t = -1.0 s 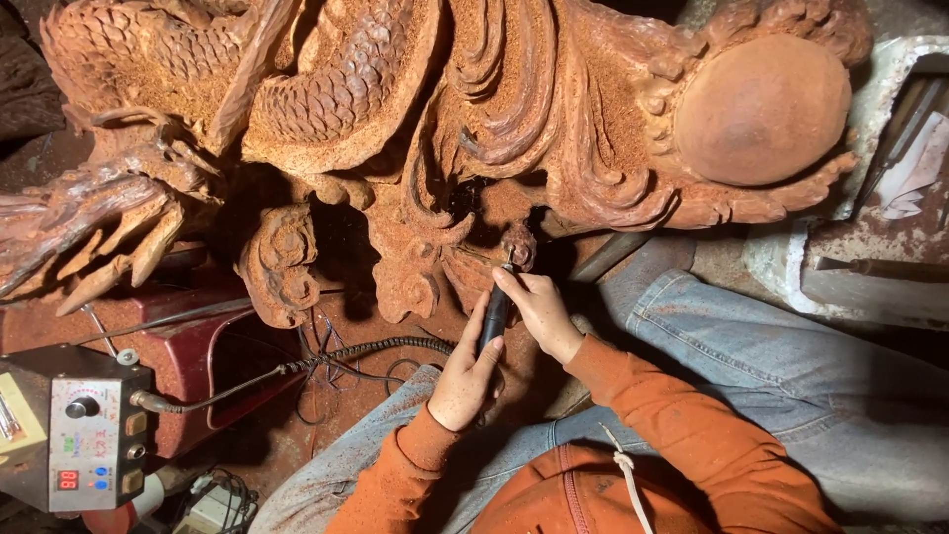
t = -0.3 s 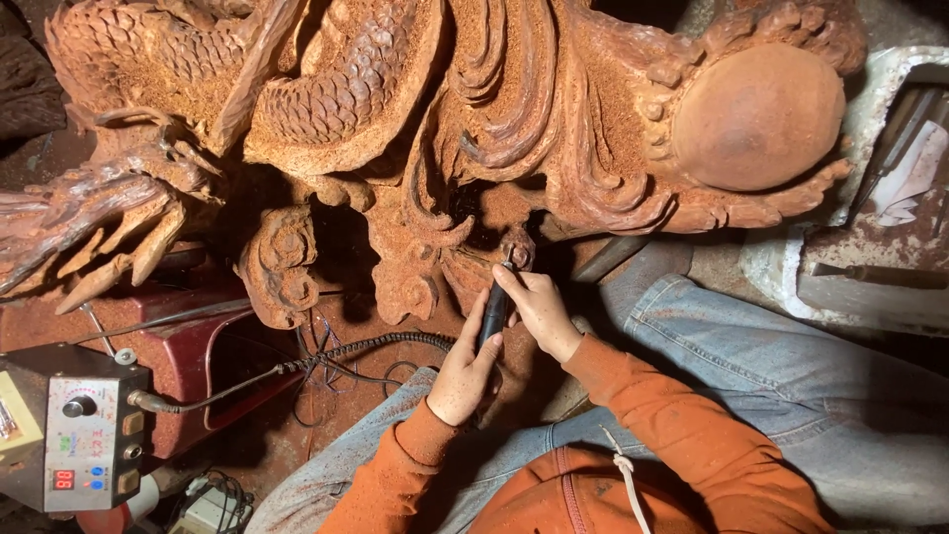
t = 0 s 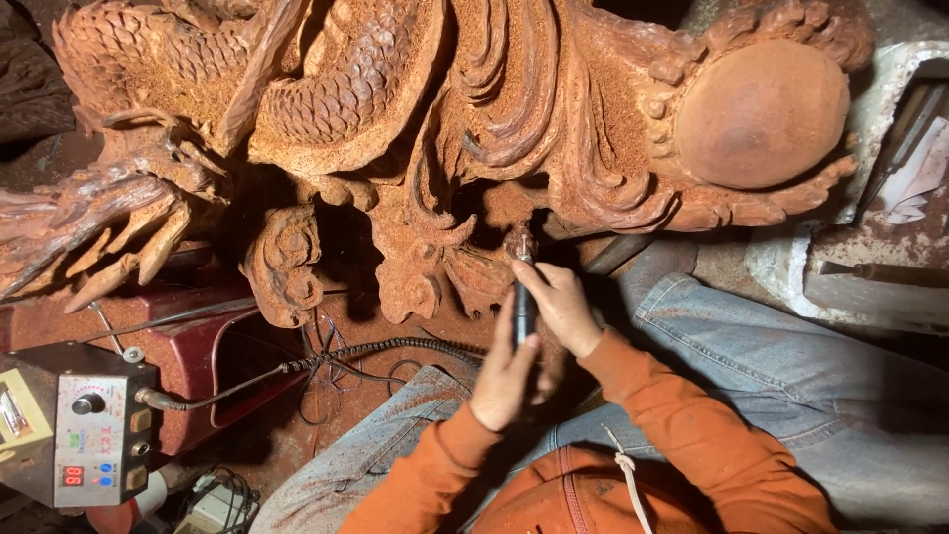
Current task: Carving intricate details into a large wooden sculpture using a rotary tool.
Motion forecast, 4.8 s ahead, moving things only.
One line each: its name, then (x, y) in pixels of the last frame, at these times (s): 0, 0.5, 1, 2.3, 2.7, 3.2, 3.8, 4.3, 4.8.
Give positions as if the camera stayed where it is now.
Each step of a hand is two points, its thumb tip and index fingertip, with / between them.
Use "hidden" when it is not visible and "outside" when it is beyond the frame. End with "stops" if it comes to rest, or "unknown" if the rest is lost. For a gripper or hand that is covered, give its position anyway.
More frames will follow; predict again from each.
black rotary carving tool: (523, 309) (582, 316) (586, 309) (580, 303) (588, 317) stops
left hand: (533, 330)/(516, 286) (619, 323)/(602, 313) (606, 306)/(597, 303) (595, 299)/(591, 290) (607, 325)/(597, 308) stops
right hand: (510, 265)/(514, 292) (536, 266)/(542, 285) (537, 265)/(542, 283) (523, 258)/(544, 276) (548, 264)/(555, 280) (542, 269)/(552, 282) stops

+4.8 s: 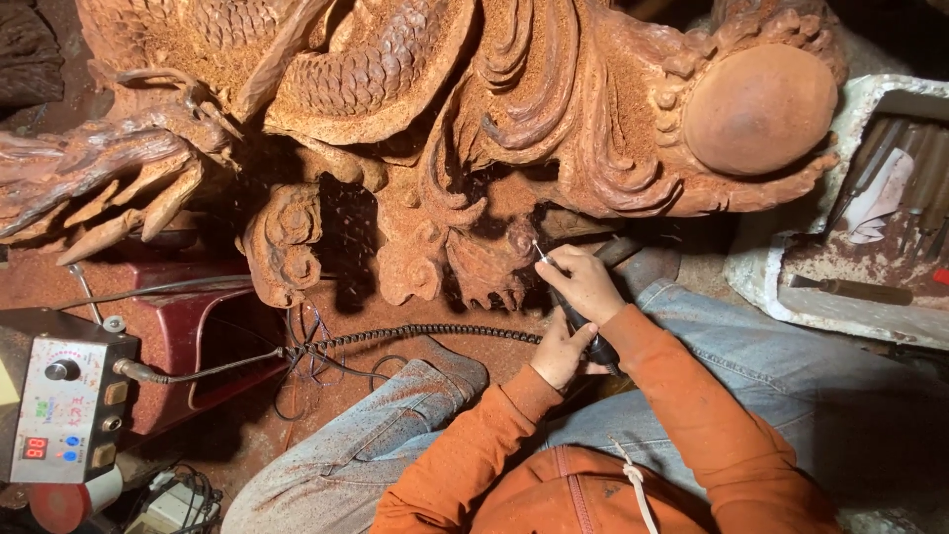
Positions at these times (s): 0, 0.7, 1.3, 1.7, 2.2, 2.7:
black rotary carving tool: (577, 314) (574, 312) (572, 313) (562, 319) (546, 317) (417, 331)
left hand: (593, 321)/(586, 309) (593, 322)/(586, 313) (591, 323)/(582, 311) (580, 332)/(559, 310) (557, 340)/(548, 327) (425, 368)/(423, 351)
right hand: (539, 269)/(548, 282) (542, 267)/(549, 279) (539, 272)/(549, 283) (528, 288)/(536, 293) (543, 276)/(537, 291) (431, 304)/(432, 313)

